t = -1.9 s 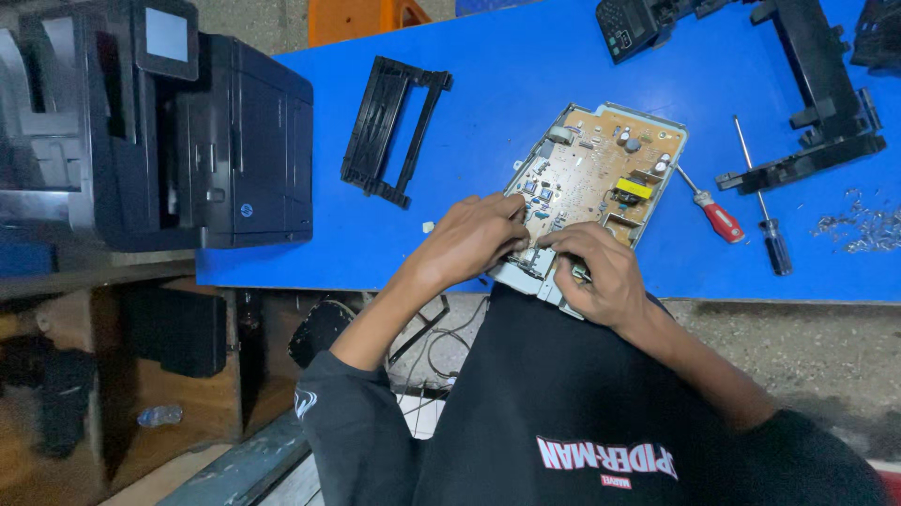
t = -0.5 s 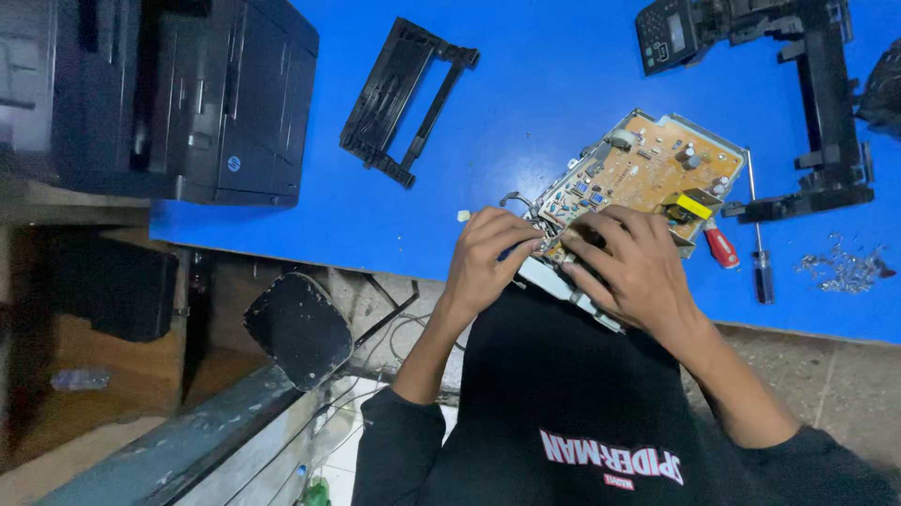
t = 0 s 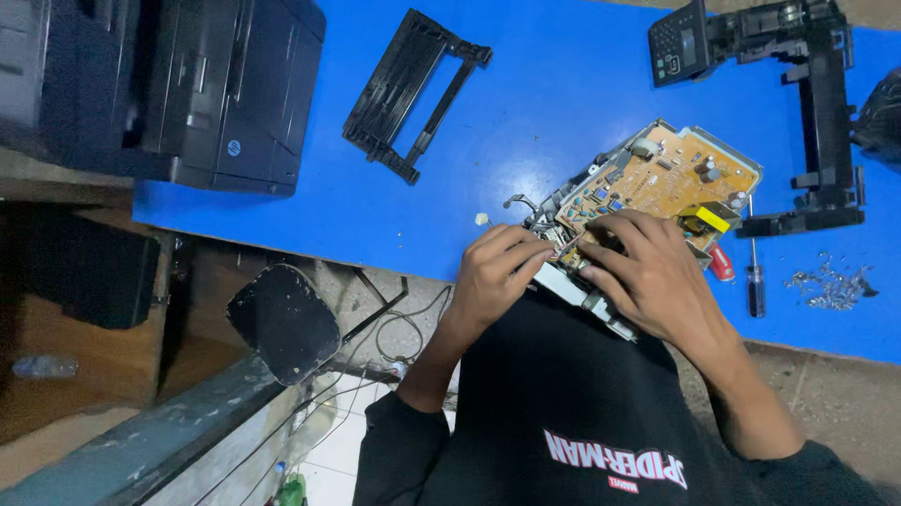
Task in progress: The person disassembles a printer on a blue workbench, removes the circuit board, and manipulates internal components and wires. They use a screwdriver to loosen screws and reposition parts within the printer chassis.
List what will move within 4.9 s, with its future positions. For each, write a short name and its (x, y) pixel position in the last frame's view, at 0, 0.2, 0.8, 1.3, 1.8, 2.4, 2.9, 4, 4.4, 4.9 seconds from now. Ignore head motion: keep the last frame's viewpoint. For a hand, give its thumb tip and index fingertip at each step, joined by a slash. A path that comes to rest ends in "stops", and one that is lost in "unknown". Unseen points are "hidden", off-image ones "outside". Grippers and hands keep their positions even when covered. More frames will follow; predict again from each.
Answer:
left hand: (547, 254)/(548, 245) (557, 269)/(559, 256) (560, 244)/(555, 239) (568, 251)/(575, 242) (556, 261)/(572, 245) (566, 260)/(564, 255) (560, 265)/(571, 247) (558, 267)/(556, 261) (575, 282)/(571, 274) (568, 289)/(570, 279)
right hand: (585, 274)/(584, 242) (608, 248)/(605, 221) (598, 250)/(589, 227) (601, 257)/(594, 237) (600, 267)/(592, 248) (598, 268)/(589, 249) (591, 281)/(583, 258) (603, 284)/(587, 264) (599, 297)/(589, 277) (609, 301)/(589, 283)

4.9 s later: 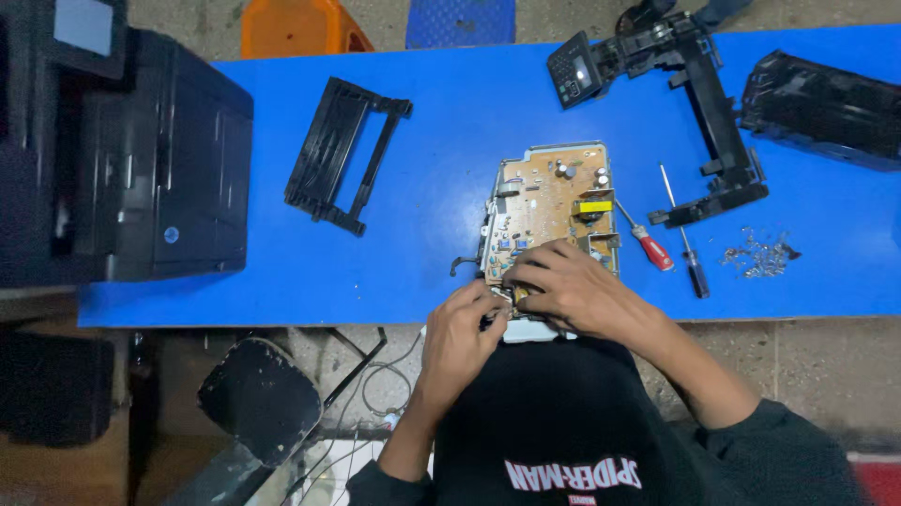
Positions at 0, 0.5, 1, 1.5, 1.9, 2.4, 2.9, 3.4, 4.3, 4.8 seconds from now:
thin wires with white connector: hidden hidden (424, 340) (427, 332) (431, 314) (439, 332) (431, 330) (432, 336) (453, 356) (442, 354)
left hand: (503, 313)/(503, 303) (501, 348)/(496, 343) (484, 368)/(482, 352) (483, 362)/(489, 370) (484, 331)/(476, 330) (486, 320)/(483, 319) (483, 316)/(474, 306) (475, 318)/(477, 304) (499, 316)/(504, 306) (501, 316)/(505, 307)
right hand: (542, 316)/(520, 303) (542, 315)/(519, 305) (541, 311)/(521, 301) (542, 306)/(526, 298) (533, 314)/(518, 292) (532, 330)/(509, 309) (536, 334)/(505, 313) (513, 334)/(501, 311) (500, 348)/(495, 339) (499, 352)/(489, 336)

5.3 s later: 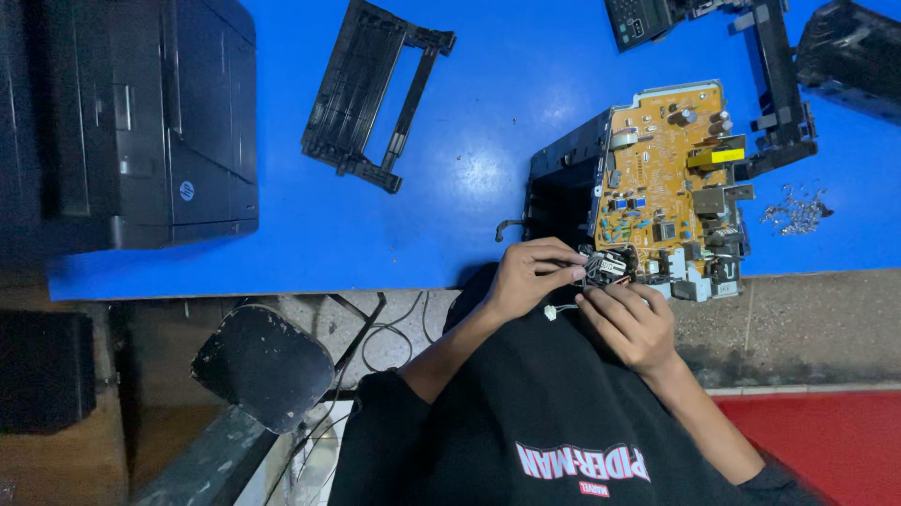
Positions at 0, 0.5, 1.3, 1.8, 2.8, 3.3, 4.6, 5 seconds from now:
printer chassis with tan circuit board: (655, 197) (656, 196) (658, 192) (655, 192) (638, 210) stops
thin wires with white connector: (550, 312) (567, 328) (569, 325) (570, 329) (592, 351) (592, 353) (597, 346) (592, 338)
left hand: (580, 271)/(584, 260) (588, 284)/(586, 263) (584, 288)/(583, 276) (572, 295)/(591, 283) (592, 310)/(599, 305) (586, 309)/(591, 304) (598, 309)/(592, 302) (602, 308)/(594, 304)
right hand: (592, 310)/(580, 296) (587, 314)/(587, 301) (595, 318)/(592, 302) (599, 322)/(596, 306) (615, 326)/(625, 315) (618, 325)/(627, 318) (636, 321)/(625, 298) (626, 314)/(629, 299)

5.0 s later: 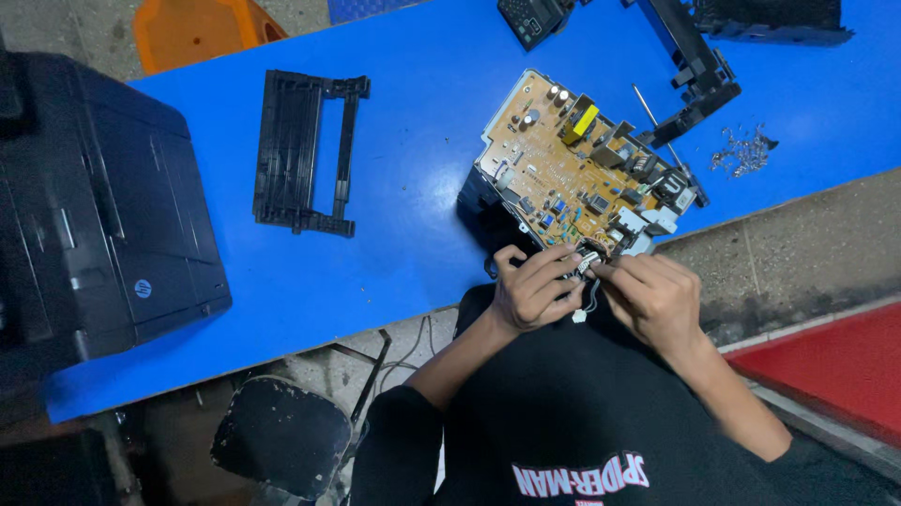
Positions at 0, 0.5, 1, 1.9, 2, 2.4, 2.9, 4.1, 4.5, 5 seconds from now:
printer chassis with tan circuit board: (580, 181) (579, 188) (575, 188) (565, 186) (563, 185) (576, 179) (586, 164) (578, 157) stops
thin wires with white connector: (579, 316) (575, 294) (575, 306) (620, 278) (617, 278) (607, 266) (616, 253) hidden hidden hidden
left hand: (581, 285)/(572, 283) (584, 306)/(561, 293) (580, 291)/(566, 291) (582, 301)/(588, 279) (581, 299)/(588, 275) (600, 276)/(590, 269) (606, 267)/(594, 252) (607, 241)/(598, 236) (610, 236)/(601, 235) (607, 243)/(605, 196)
right hand: (603, 284)/(600, 269) (593, 295)/(616, 293) (597, 300)/(602, 287) (620, 279)/(613, 264) (622, 276)/(614, 262) (615, 267)/(627, 261) (638, 249)/(637, 221) (625, 231)/(637, 216) (628, 241)/(647, 233) (654, 238)/(621, 224)

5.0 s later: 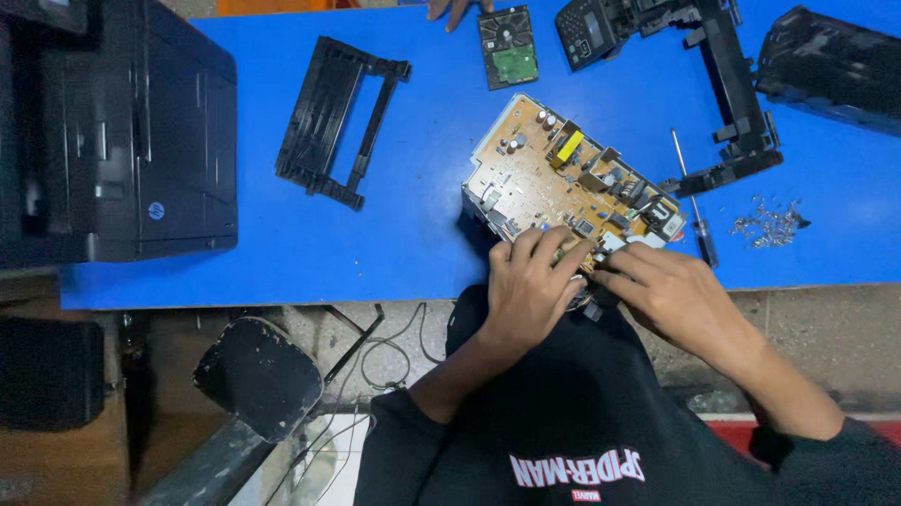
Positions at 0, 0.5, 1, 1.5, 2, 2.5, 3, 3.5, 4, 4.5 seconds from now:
printer chassis with tan circuit board: (569, 201) (568, 209) (563, 214) (560, 219) (563, 216) stops
left hand: (580, 288)/(588, 243) (584, 293)/(591, 254) (587, 292)/(588, 251) (585, 296)/(584, 261) (581, 298)/(583, 261) (587, 297)/(585, 262) (588, 297)/(589, 273) (587, 294)/(603, 282) (585, 291)/(602, 275) (611, 290)/(615, 271)
right hand: (627, 297)/(598, 274) (636, 313)/(608, 286) (633, 297)/(616, 276) (629, 295)/(608, 268) (621, 298)/(600, 257) (608, 296)/(613, 279) (609, 288)/(635, 284) (617, 299)/(615, 274) (607, 298)/(611, 288) (613, 304)/(650, 312)

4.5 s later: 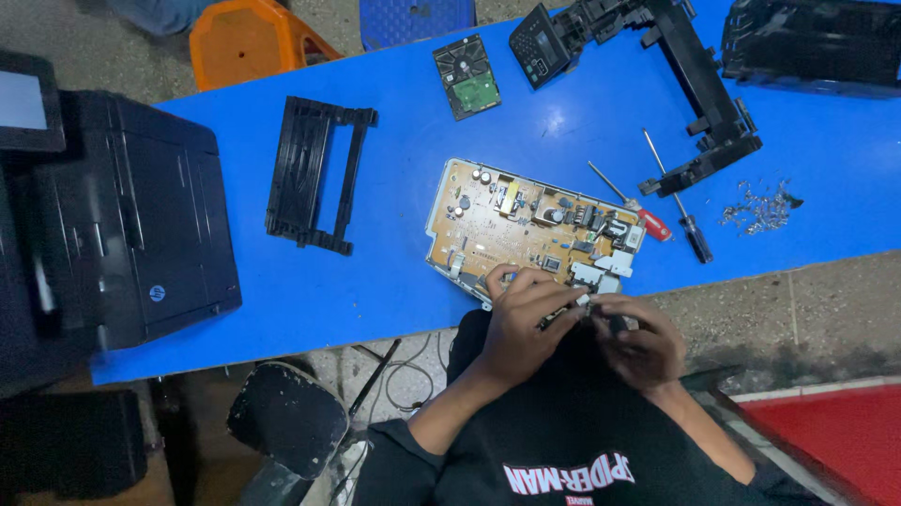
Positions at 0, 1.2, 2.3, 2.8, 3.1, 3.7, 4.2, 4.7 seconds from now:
left hand: (583, 312)/(584, 292) (578, 304)/(575, 297) (565, 306)/(573, 289) (570, 304)/(573, 290) (582, 297)/(577, 283) stops
right hand: (593, 321)/(626, 327) (593, 306)/(612, 305) (581, 308)/(589, 294) (590, 310)/(593, 297) (606, 287)/(622, 281) (591, 288)/(615, 256) (590, 287)/(611, 258) (588, 286)/(607, 257)

